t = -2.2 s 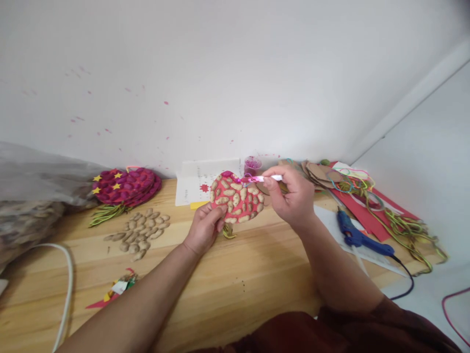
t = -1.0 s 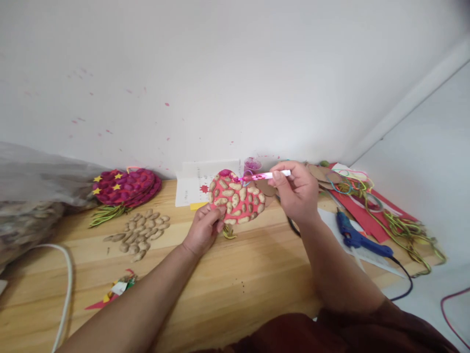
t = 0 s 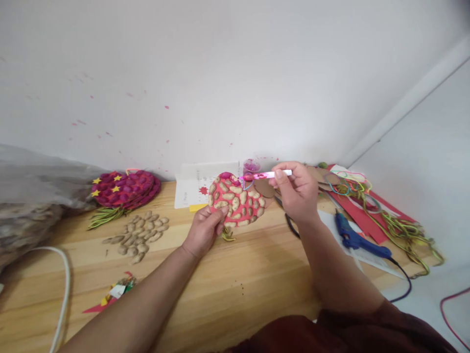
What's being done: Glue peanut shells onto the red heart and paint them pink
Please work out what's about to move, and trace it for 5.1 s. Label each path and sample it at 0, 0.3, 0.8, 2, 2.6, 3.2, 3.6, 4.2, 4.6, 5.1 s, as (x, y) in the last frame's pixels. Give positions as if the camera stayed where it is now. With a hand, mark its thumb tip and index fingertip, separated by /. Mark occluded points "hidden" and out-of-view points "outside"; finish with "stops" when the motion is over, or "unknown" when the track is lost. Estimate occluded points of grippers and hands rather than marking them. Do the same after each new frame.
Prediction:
red heart covered with peanut shells: (236, 202) (238, 203) (238, 204) (228, 193) (229, 193) (233, 194) stops
white paintbrush with pink tip: (265, 176) (263, 176) (263, 175) (258, 161) (259, 161) (265, 180) (264, 183) stops
left hand: (230, 207)/(218, 227) (231, 208)/(220, 227) (231, 209)/(219, 226) (226, 199)/(222, 218) (228, 200)/(224, 218) (232, 207)/(231, 214) stops
right hand: (276, 171)/(273, 172) (274, 171)/(271, 171) (275, 171)/(271, 171) (256, 160)/(256, 161) (261, 159)/(260, 158) (274, 183)/(273, 177) (270, 186)/(268, 180) stops

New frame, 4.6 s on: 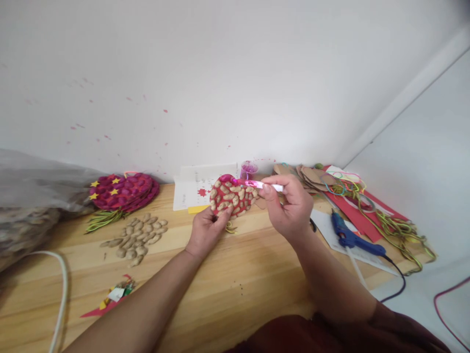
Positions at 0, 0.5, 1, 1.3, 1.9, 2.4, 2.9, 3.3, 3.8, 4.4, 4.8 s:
white paintbrush with pink tip: (260, 184) (259, 183) (259, 184) (263, 182) (266, 181) (266, 183) (266, 183) (267, 183) (270, 182) (266, 182) (265, 183)
left hand: (233, 209)/(230, 218) (232, 208)/(230, 215) (232, 208)/(228, 219) (232, 209)/(229, 219) (231, 208)/(231, 210) (232, 209)/(231, 211) (231, 209)/(231, 207) (232, 209)/(230, 207) (231, 209)/(231, 207) (232, 209)/(230, 215) (232, 209)/(231, 213)
right hand: (266, 187)/(263, 184) (266, 186)/(264, 182) (267, 186)/(265, 182) (272, 183)/(269, 179) (276, 181)/(274, 178) (276, 182)/(274, 180) (276, 182)/(273, 180) (278, 181)/(275, 181) (279, 178)/(276, 180) stops

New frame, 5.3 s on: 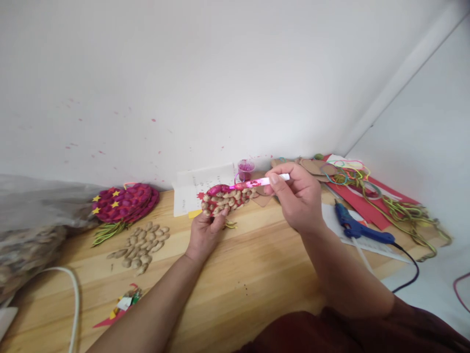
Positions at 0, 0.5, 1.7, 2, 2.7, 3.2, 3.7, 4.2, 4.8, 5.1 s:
white paintbrush with pink tip: (260, 181) (262, 180) (259, 181) (260, 182) (262, 182) (248, 186) (248, 185) (251, 185) (251, 187) (250, 190)
left hand: (229, 210)/(227, 220) (229, 210)/(224, 224) (228, 209)/(225, 222) (228, 209)/(228, 207) (228, 208)/(228, 209) (231, 211)/(228, 220) (231, 211)/(232, 215) stops
right hand: (270, 174)/(269, 178) (271, 174)/(269, 177) (270, 175)/(268, 178) (271, 179)/(268, 179) (270, 178)/(268, 178) (255, 187)/(252, 183) (256, 186)/(253, 182) (258, 185)/(255, 182) (256, 189)/(252, 186) (254, 192)/(249, 189)

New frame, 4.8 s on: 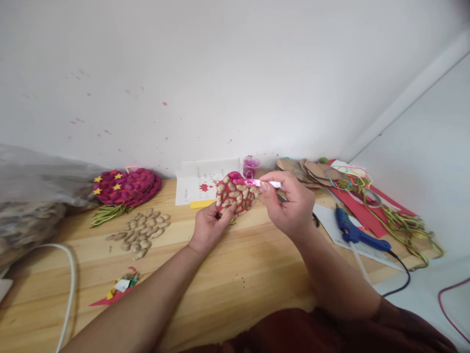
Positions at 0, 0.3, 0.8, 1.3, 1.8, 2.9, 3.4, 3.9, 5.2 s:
right hand: (265, 185)/(261, 182) (262, 188)/(258, 185) (260, 189)/(256, 185) (259, 190)/(254, 186) (258, 190)/(253, 187) (257, 189)/(252, 186) (259, 187)/(254, 185) (261, 183)/(257, 182) (265, 180)/(261, 179)

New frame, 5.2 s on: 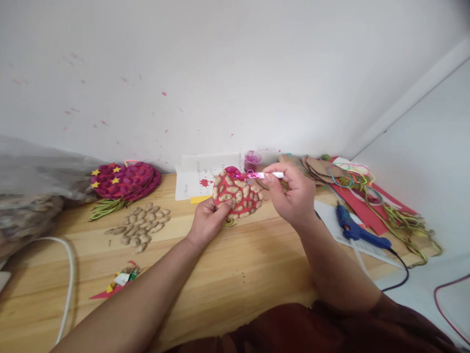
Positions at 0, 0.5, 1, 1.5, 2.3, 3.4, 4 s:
left hand: (234, 200)/(232, 210) (234, 200)/(229, 212) (233, 200)/(224, 214) (233, 200)/(222, 216) (233, 199)/(222, 215) (234, 201)/(222, 215) (233, 199)/(229, 211)
right hand: (267, 175)/(263, 174) (261, 182)/(257, 180) (259, 182)/(256, 181) (261, 180)/(257, 179) (263, 178)/(259, 177) stops

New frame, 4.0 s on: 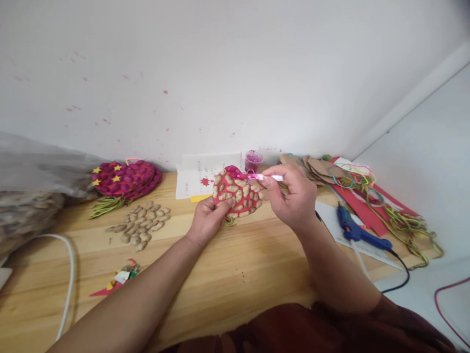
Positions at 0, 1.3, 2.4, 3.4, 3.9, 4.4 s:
left hand: (234, 199)/(230, 211) (239, 202)/(237, 208) (238, 201)/(237, 206) (238, 201)/(237, 205) (236, 199)/(234, 206) (235, 198)/(223, 215)

